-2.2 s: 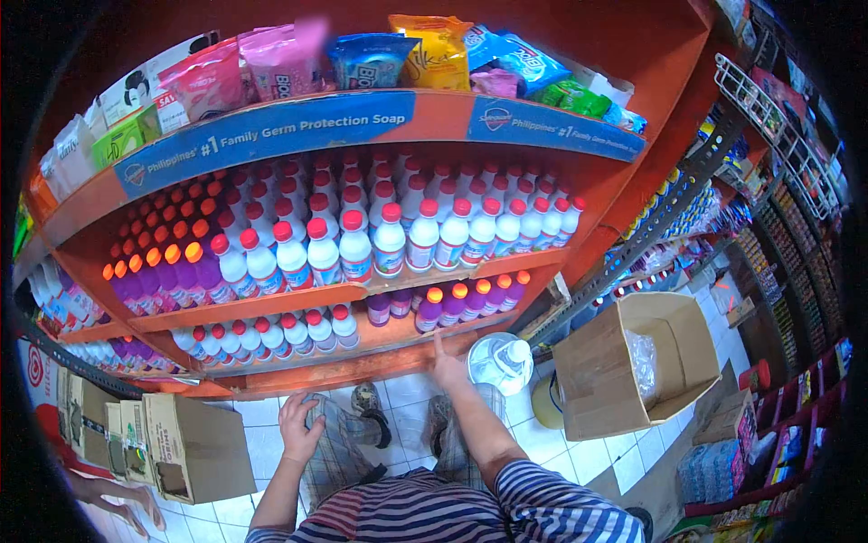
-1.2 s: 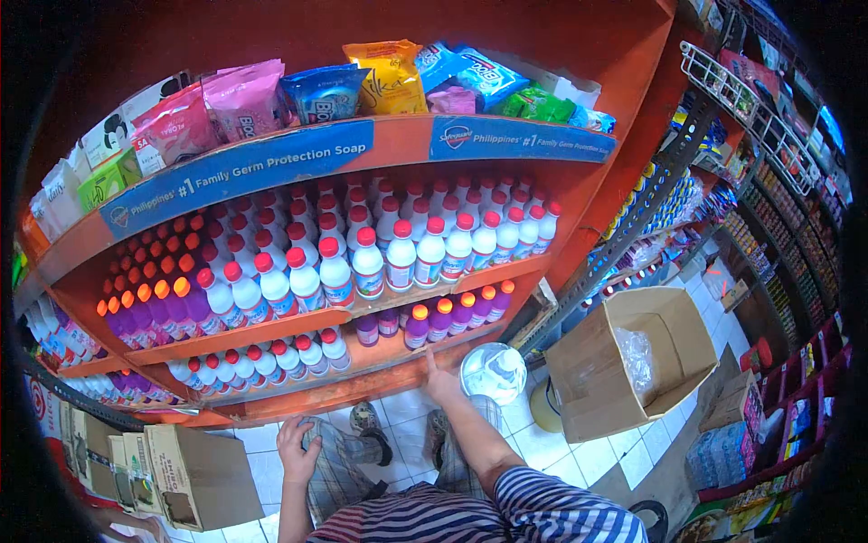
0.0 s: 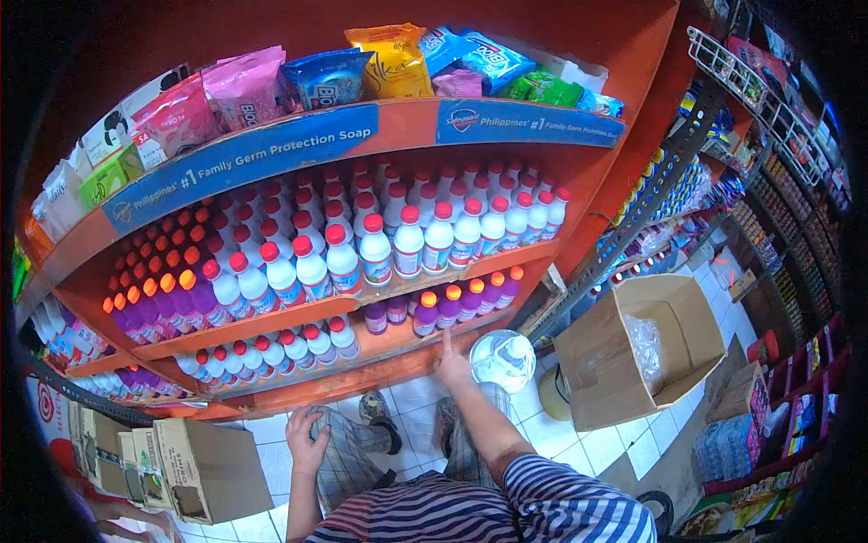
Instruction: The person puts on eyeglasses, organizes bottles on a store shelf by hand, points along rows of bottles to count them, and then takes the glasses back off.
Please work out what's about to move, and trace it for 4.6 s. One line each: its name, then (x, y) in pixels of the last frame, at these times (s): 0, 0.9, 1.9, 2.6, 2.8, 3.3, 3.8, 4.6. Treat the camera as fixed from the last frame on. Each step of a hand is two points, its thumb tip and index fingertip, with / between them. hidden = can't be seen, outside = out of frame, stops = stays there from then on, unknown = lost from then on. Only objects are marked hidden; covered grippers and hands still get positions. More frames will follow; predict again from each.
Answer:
left hand: (328, 431)/(320, 418) (329, 431)/(320, 417) (329, 430)/(320, 416) (328, 430)/(320, 416) (322, 430)/(317, 418) (319, 440)/(313, 426) (307, 416)/(306, 398) (342, 400)/(338, 383)
right hand: (438, 360)/(452, 326) (439, 363)/(452, 328) (440, 363)/(452, 328) (438, 362)/(453, 327) (433, 356)/(456, 325) (425, 415)/(425, 390) (414, 413)/(421, 385) (472, 392)/(480, 377)

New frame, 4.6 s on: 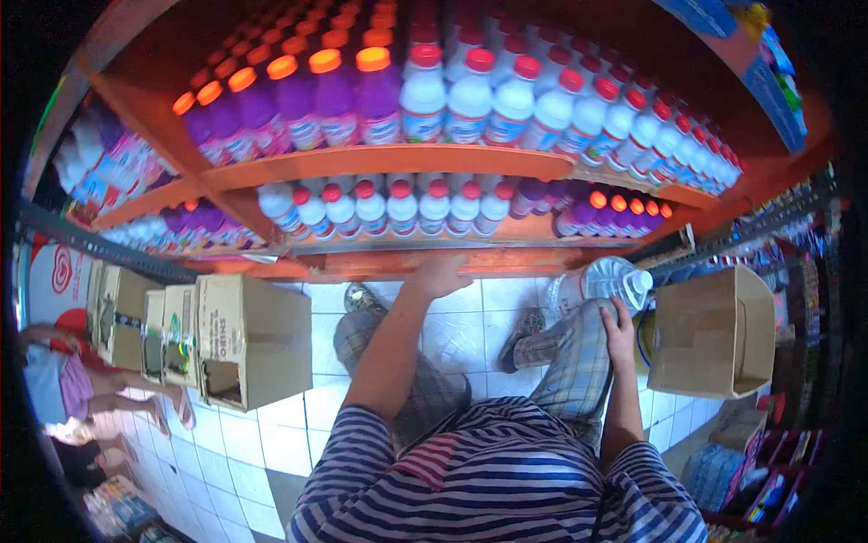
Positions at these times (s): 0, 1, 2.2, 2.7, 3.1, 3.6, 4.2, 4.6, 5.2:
left hand: (470, 282)/(465, 260) (469, 286)/(463, 269) (497, 275)/(493, 258) (489, 280)/(482, 257) (481, 278)/(475, 260) (487, 280)/(481, 260) (492, 277)/(485, 264) (499, 275)/(494, 259) (502, 275)/(496, 259)
right hand: (605, 312)/(611, 299) (614, 314)/(618, 302) (594, 309)/(600, 290) (548, 214)/(583, 157) (584, 222)/(609, 171) (652, 223)/(687, 186) (668, 220)/(705, 197) (671, 224)/(704, 194) (697, 222)/(731, 203)

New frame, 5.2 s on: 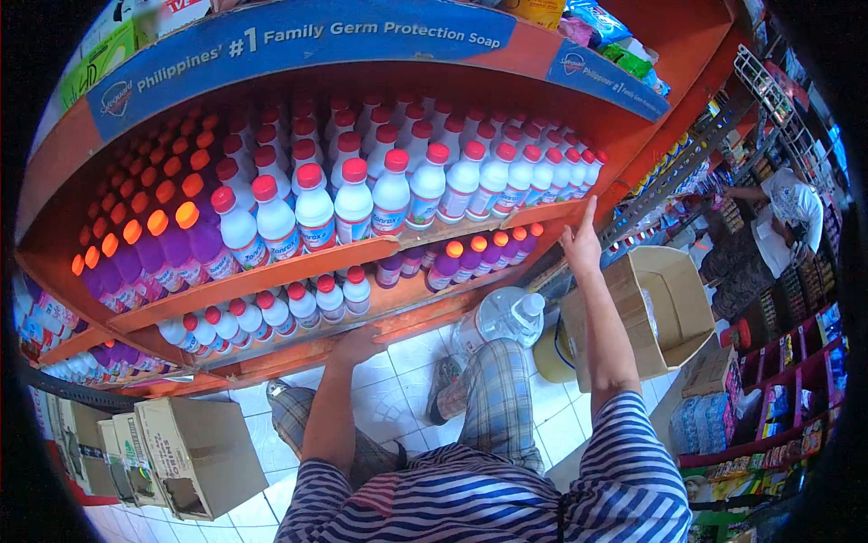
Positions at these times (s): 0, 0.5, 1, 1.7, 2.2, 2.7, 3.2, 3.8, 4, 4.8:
left hand: (385, 347)/(378, 332) (384, 347)/(377, 334) (371, 356)/(364, 343) (337, 382)/(335, 366) outside outside outside outside outside (515, 515)/(516, 502)
right hand: (566, 231)/(598, 198) (537, 267)/(539, 245) (488, 336)/(489, 332) (434, 333)/(438, 329) (471, 327)/(467, 325) (469, 328)/(469, 324) (465, 332)/(465, 325) (468, 517)/(450, 517) outside (432, 536)/(395, 519)

